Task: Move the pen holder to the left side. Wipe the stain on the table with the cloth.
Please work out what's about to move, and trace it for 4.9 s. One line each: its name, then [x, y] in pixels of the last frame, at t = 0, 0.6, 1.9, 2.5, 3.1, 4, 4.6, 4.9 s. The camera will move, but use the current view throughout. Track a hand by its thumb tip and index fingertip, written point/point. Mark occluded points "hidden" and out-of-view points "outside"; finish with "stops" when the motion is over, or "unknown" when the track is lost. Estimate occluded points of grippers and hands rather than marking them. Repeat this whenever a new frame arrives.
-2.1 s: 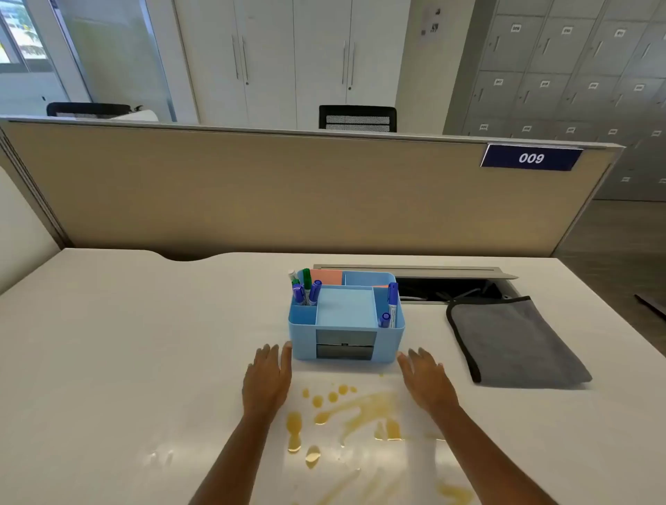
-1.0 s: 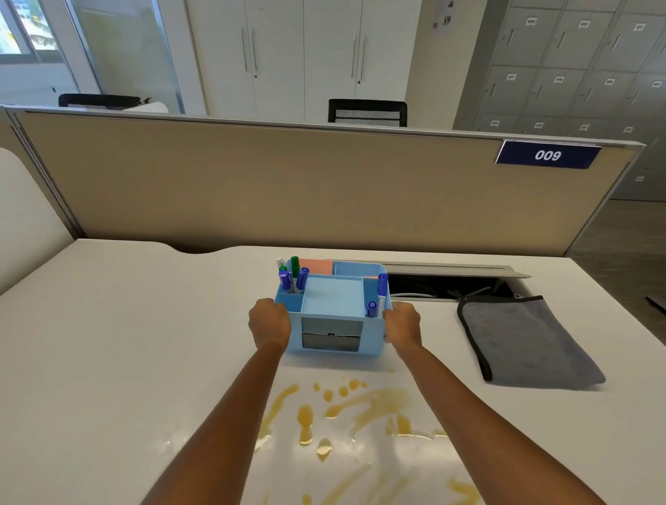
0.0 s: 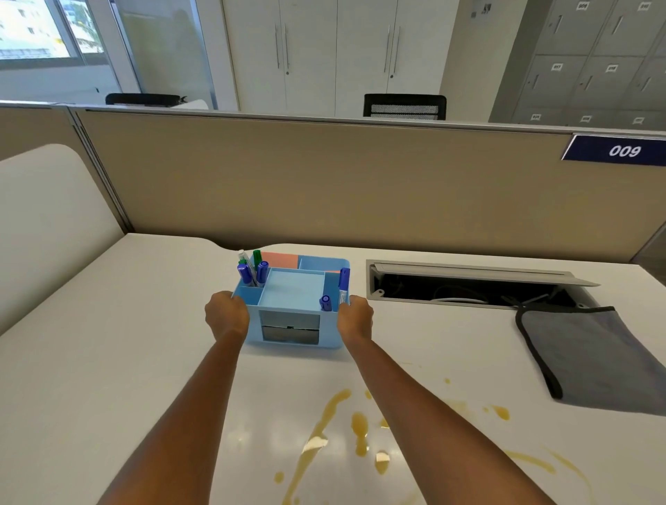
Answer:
gray cloth with black trim: [593, 357] [593, 357] [593, 357] [591, 313] [452, 378] [503, 396] [376, 394] [532, 398]
left hand: [231, 299]/[236, 303] [279, 307]/[261, 279] [375, 343]/[362, 334] [347, 345]/[345, 347] [306, 379]/[302, 350] [293, 387]/[291, 357] stops
right hand: [342, 299]/[347, 300] [373, 314]/[379, 303] [546, 380]/[563, 356] [619, 295]/[615, 301] [429, 402]/[424, 391] [478, 389]/[497, 359] [363, 388]/[362, 360] [515, 391]/[522, 365]

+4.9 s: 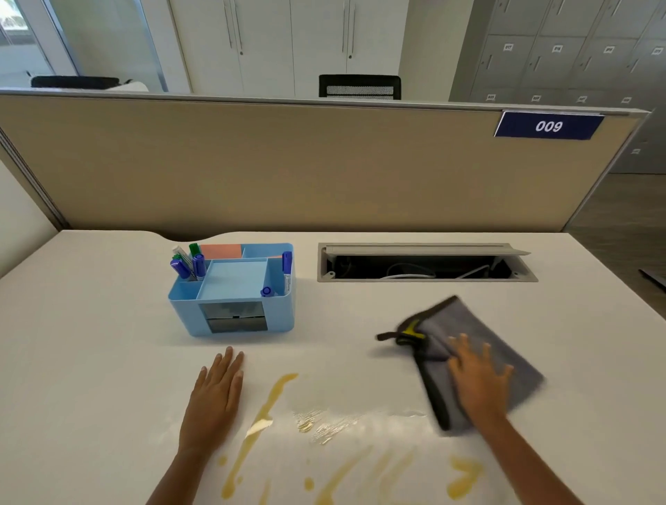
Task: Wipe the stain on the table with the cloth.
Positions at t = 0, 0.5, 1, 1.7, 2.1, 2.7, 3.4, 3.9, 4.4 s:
gray cloth with black trim: [468, 361] [345, 412] [549, 420] [471, 398] [443, 447] [438, 454] [348, 483] [294, 459] [236, 416]
left hand: [236, 372]/[236, 347] [227, 372]/[233, 349] [228, 372]/[235, 350] [234, 381]/[235, 359] [264, 386]/[260, 356] [362, 419]/[345, 371] outside/[377, 468] [341, 423]/[318, 435] [283, 387]/[264, 358]
right hand: [451, 356]/[458, 332] [336, 436]/[333, 426] [525, 415]/[535, 387] [457, 392]/[461, 363] [424, 447]/[425, 423] [416, 495]/[421, 452] [524, 503]/[494, 483] [531, 500]/[490, 473] [527, 492]/[485, 473]

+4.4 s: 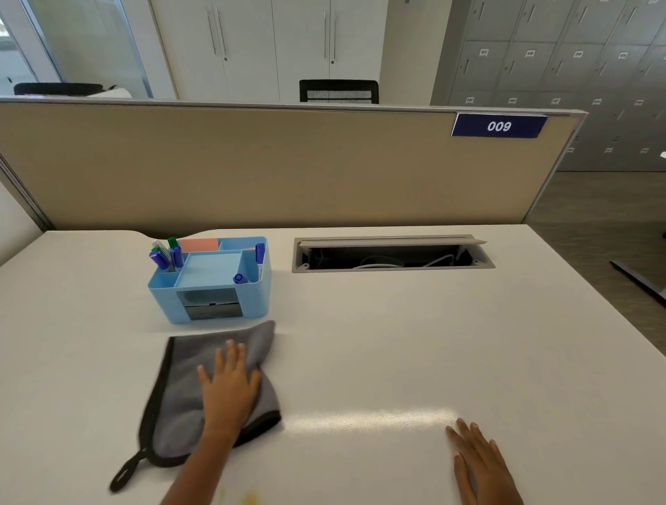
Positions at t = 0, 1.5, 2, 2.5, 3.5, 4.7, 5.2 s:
gray cloth with black trim: [211, 392] [194, 424] [323, 472] [226, 475] [405, 479] [534, 462] [322, 460]
left hand: [255, 366]/[239, 341] [244, 395]/[225, 372] [371, 469]/[346, 433] [272, 455]/[250, 446] [214, 437]/[196, 426] [204, 459]/[194, 423] [210, 449]/[206, 416]
right hand: [456, 435]/[429, 428] [456, 438]/[443, 427] [453, 439]/[443, 432] [457, 442]/[443, 428] outside/[378, 422] [482, 456]/[507, 421] [278, 495]/[288, 412]

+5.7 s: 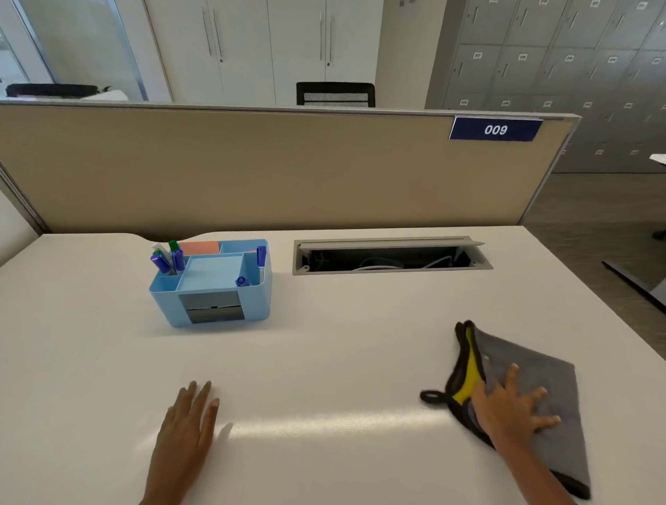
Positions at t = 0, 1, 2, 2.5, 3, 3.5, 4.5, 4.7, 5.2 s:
gray cloth with black trim: [518, 404] [456, 355] [429, 370] [271, 412] [408, 380] [233, 440] [355, 475] [343, 447] [278, 482]
left hand: [216, 397]/[208, 382] [208, 375]/[208, 363] [179, 366]/[197, 352] [201, 355]/[190, 331] [169, 372]/[161, 358] [285, 419]/[256, 380] outside/[360, 405] [405, 444]/[355, 388] [345, 489]/[273, 423]
right hand: [477, 375]/[490, 356] [416, 343]/[425, 319] [389, 354]/[403, 329] [261, 460]/[239, 434] [369, 371]/[379, 342] [247, 492]/[225, 466] [447, 400]/[460, 385] [448, 406]/[461, 384] [449, 418]/[460, 383]

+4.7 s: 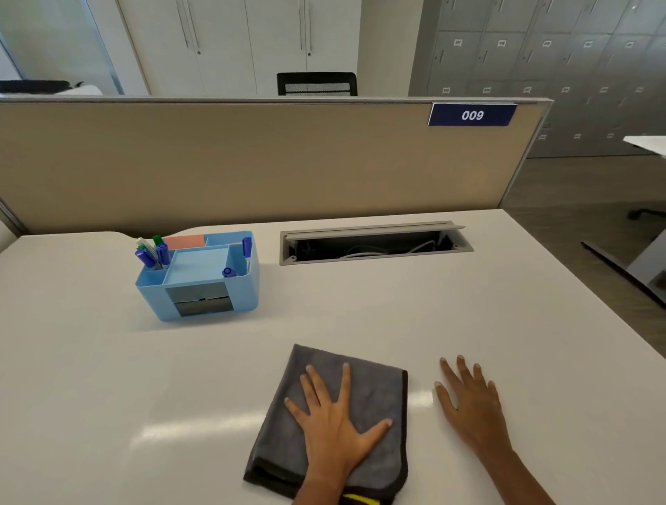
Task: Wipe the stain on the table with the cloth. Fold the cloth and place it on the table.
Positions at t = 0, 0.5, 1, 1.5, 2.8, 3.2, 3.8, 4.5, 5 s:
gray cloth with black trim: [335, 425] [274, 460] [345, 425] [318, 431] [359, 394] [416, 319] [439, 283] stops
left hand: [393, 418]/[345, 369] [337, 461]/[266, 406] [403, 429]/[362, 366] [356, 426]/[316, 393] [301, 365]/[303, 370] [373, 306]/[363, 301] [399, 289]/[403, 274] [417, 299]/[404, 281] [281, 312]/[282, 309]
right hand: [434, 381]/[446, 361] [436, 392]/[445, 360] [432, 380]/[446, 362] [422, 388]/[439, 359] [398, 380]/[407, 369] [455, 316]/[450, 309] [473, 289]/[472, 272] [447, 295]/[456, 278] [396, 308]/[397, 299]

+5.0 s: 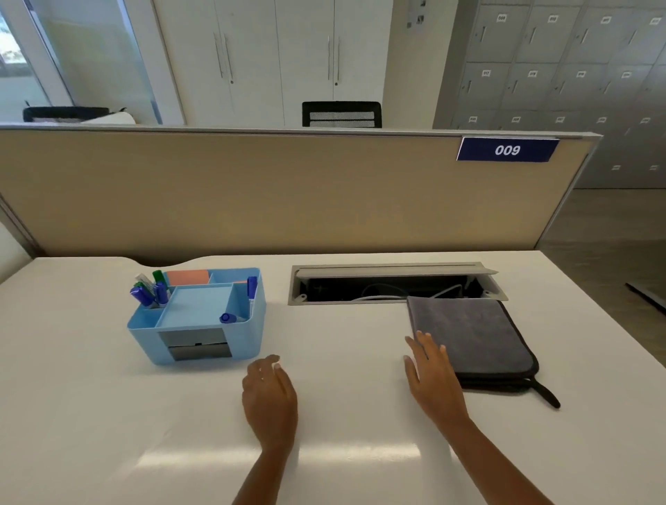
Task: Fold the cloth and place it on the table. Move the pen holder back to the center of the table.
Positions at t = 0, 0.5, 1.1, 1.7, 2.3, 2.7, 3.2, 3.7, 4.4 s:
light blue pen holder: [198, 317] [198, 317] [196, 317] [263, 325] [304, 327] [316, 321] stops
gray cloth with black trim: [470, 342] [470, 342] [470, 342] [470, 342] [470, 342] [470, 342] [470, 342] [470, 342] [478, 329]
left hand: [275, 367]/[278, 362] [133, 345]/[120, 342] [131, 329]/[135, 332] [198, 327]/[198, 335] [245, 332]/[245, 337] [259, 325]/[261, 330] [254, 321]/[256, 326] [386, 367]/[389, 361] [443, 357]/[449, 357]
right hand: [410, 367]/[411, 355] [329, 324]/[335, 310] [246, 313]/[252, 319] [311, 321]/[319, 334] [354, 326]/[360, 337] [367, 320]/[371, 332] [369, 314]/[369, 325] [493, 346]/[507, 338] [525, 340]/[527, 348]

